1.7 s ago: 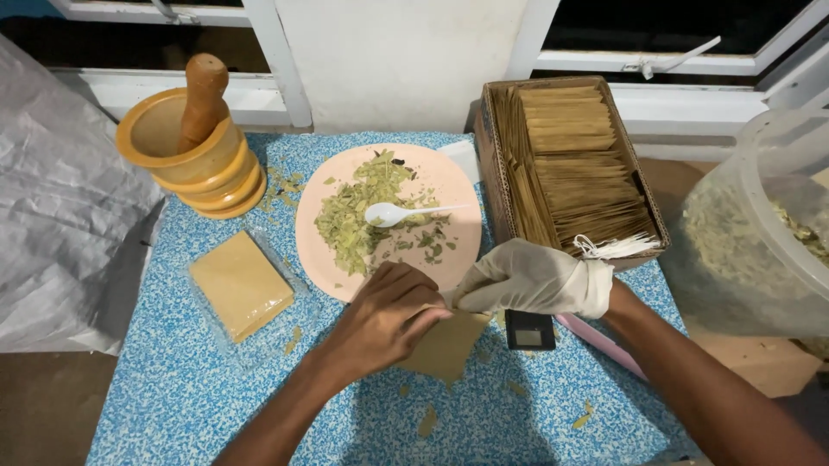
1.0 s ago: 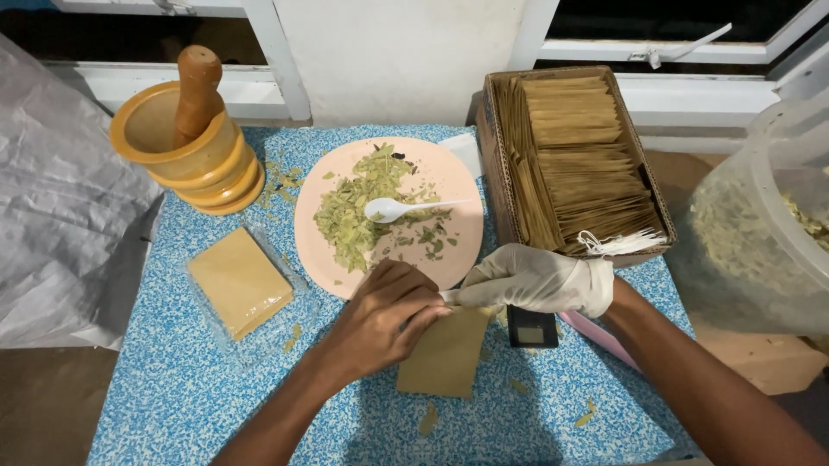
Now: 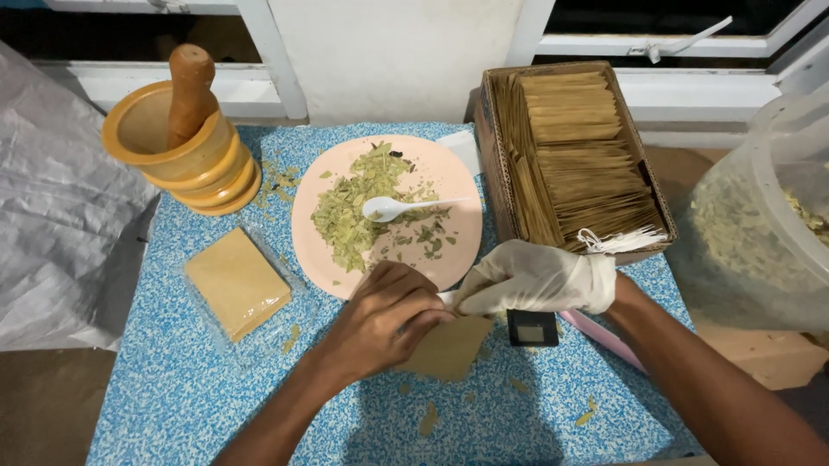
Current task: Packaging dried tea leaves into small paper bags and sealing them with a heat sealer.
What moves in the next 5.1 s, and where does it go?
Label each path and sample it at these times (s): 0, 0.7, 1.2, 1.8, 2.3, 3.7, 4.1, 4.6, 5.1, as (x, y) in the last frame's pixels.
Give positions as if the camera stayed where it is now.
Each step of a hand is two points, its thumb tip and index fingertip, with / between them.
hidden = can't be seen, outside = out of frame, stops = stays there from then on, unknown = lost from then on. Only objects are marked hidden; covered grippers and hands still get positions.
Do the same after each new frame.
brown kraft paper pouch: (443, 344) (442, 342) (441, 347) (444, 345) (460, 314) (414, 246) (402, 244) (434, 218) (428, 242)
white filled tea bag with string: (446, 298) (447, 295) (444, 296) (413, 272) (389, 254) hidden hidden (391, 237) (354, 252)
left hand: (449, 316)/(444, 318) (444, 311)/(444, 313) (448, 315)/(446, 315) (453, 320)/(445, 314) (399, 254)/(392, 259) (416, 265)/(410, 267) (425, 270)/(414, 278) (404, 260)/(391, 267) (374, 235)/(371, 238)
right hand: (465, 309)/(450, 309) (461, 307)/(463, 313) (462, 305)/(450, 306) (459, 311)/(458, 322) (491, 282)/(487, 289) (435, 269)/(437, 258) (439, 272)/(430, 261) (452, 246)/(461, 230) (472, 237)/(473, 223)

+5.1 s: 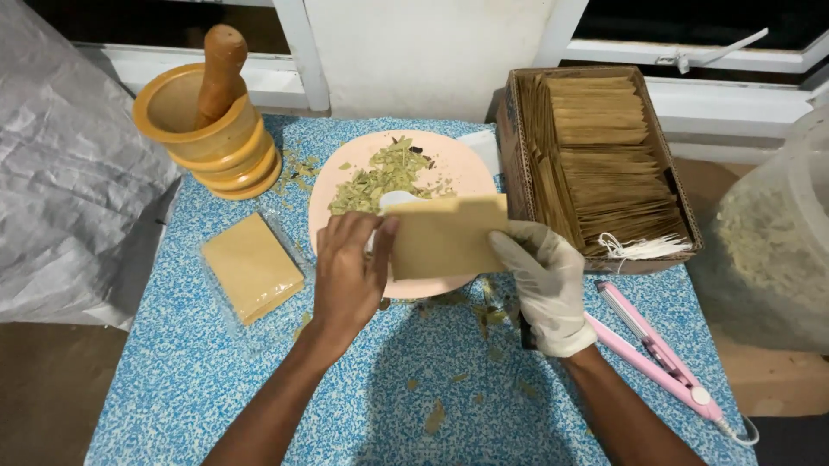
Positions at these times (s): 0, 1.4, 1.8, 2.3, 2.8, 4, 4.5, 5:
white filled tea bag with string: (372, 242) (383, 253) (375, 246) (366, 237) (392, 260) (382, 229) (378, 232) (385, 227)
left hand: (393, 226)/(389, 229) (376, 224)/(385, 229) (380, 224)/(390, 231) (377, 224)/(385, 233) (385, 232)/(395, 236) (381, 224)/(392, 224) (380, 225)/(391, 226) (381, 231)/(389, 230)
right hand: (492, 234)/(493, 220) (474, 248)/(481, 234) (476, 242)/(480, 230) (496, 251)/(486, 242) (496, 237)/(503, 210) (496, 248)/(489, 228) (503, 258)/(493, 238) (502, 254)/(485, 244)

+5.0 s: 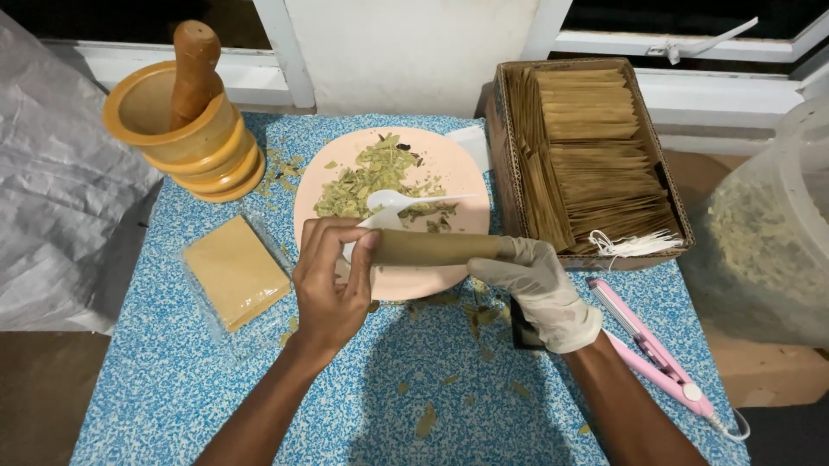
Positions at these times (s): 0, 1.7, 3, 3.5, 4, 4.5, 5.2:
brown kraft paper pouch: (434, 249) (444, 241) (419, 270) (411, 292) (408, 293) (391, 279) (410, 302)
white filled tea bag with string: (369, 232) (374, 262) (353, 196) (457, 252) (448, 247) (431, 239) (461, 263)
left hand: (366, 236)/(373, 235) (379, 239)/(383, 245) (367, 223)/(360, 205) (457, 360)/(451, 253) (454, 346)/(447, 255) (451, 325)/(433, 244) (458, 361)/(461, 273)
right hand: (491, 256)/(475, 245) (482, 260)/(466, 250) (459, 289)/(443, 260) (482, 296)/(410, 279) (471, 285)/(411, 280) (476, 283)/(431, 277) (450, 273)/(461, 222)

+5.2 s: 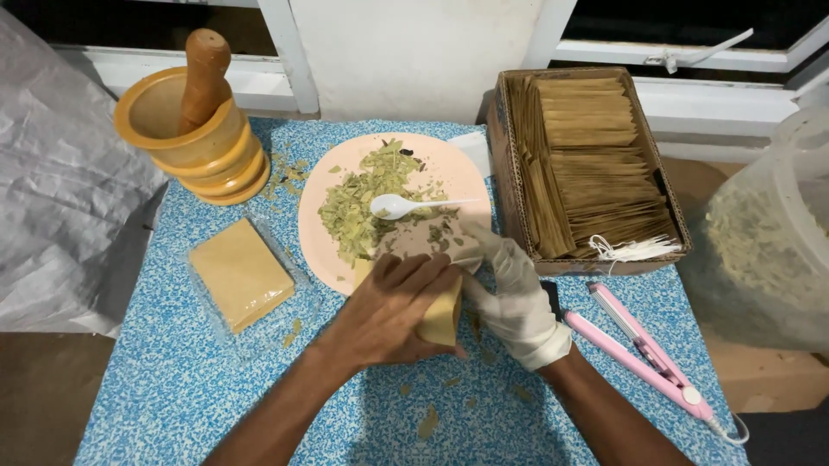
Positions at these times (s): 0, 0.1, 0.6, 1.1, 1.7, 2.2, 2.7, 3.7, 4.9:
brown kraft paper pouch: (414, 300) (414, 296) (383, 272) (379, 268) (386, 272) (387, 272) (387, 256) (377, 263) (391, 284)
white filled tea bag with string: (465, 263) (467, 261) (483, 241) (462, 264) (466, 275) (461, 282) (460, 262) (438, 266) (429, 301)
left hand: (461, 359)/(465, 272) (457, 352)/(462, 268) (446, 307)/(419, 235) (445, 299)/(411, 230) (445, 301)/(418, 234) (445, 298)/(429, 241) (443, 290)/(436, 225) (428, 294)/(417, 225) (440, 346)/(430, 262)
right hand: (454, 272)/(466, 222) (450, 269)/(462, 226) (466, 255)/(501, 214) (436, 286)/(460, 237) (432, 285)/(435, 244) (448, 282)/(453, 261) (444, 258)/(449, 235) (476, 258)/(464, 224) (517, 270)/(516, 259)

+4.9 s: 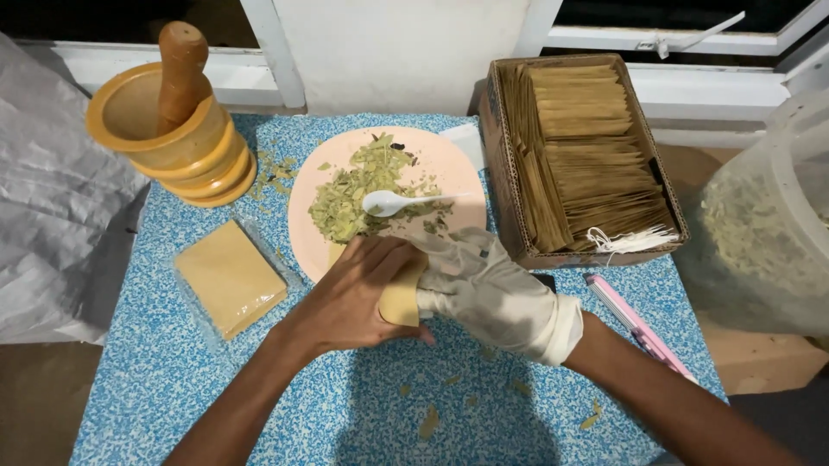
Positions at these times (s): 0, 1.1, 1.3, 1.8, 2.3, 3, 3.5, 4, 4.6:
left hand: (439, 349)/(425, 263) (439, 345)/(428, 256) (439, 344)/(427, 253) (441, 342)/(431, 248) (438, 335)/(427, 242) (440, 334)/(425, 243) (438, 340)/(436, 258) (441, 341)/(434, 253) (437, 338)/(426, 245)
right hand: (513, 265)/(511, 255) (481, 267)/(471, 246) (476, 272)/(466, 249) (430, 283)/(419, 245) (420, 276)/(426, 271) (418, 289)/(410, 292) (419, 357)/(418, 310) (422, 345)/(421, 291) (418, 360)/(408, 294)

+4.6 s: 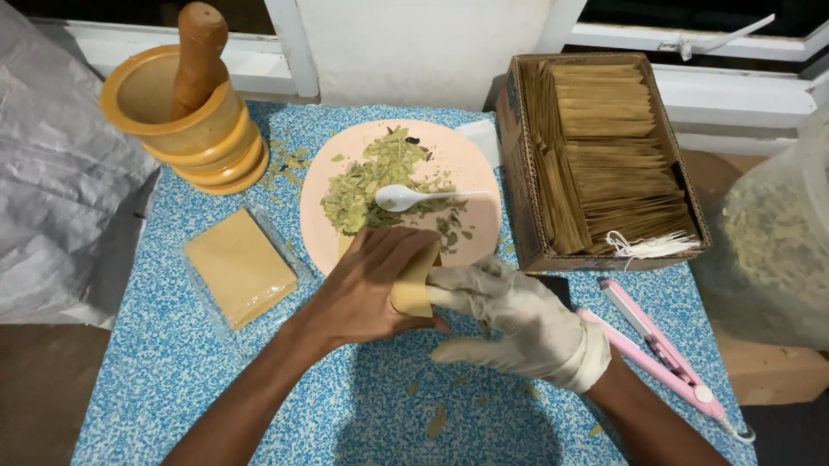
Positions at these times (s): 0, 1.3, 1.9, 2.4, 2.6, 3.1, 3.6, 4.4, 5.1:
brown kraft paper pouch: (398, 277) (382, 265) (392, 265) (396, 268) (396, 269) (400, 276) stops
left hand: (450, 334)/(441, 240) (444, 296)/(417, 216) (443, 299)/(425, 222) (447, 306)/(432, 225) (447, 304)/(433, 227) (442, 308)/(437, 237) (446, 309)/(437, 234) (445, 314)/(441, 238) (444, 319)/(439, 237)
right hand: (432, 355)/(423, 288) (396, 284)/(396, 247) (400, 310)/(402, 247) (419, 312)/(421, 270) (417, 320)/(419, 275) (411, 322)/(415, 270) (415, 327)/(420, 270) (427, 334)/(434, 268) (430, 332)/(439, 257)

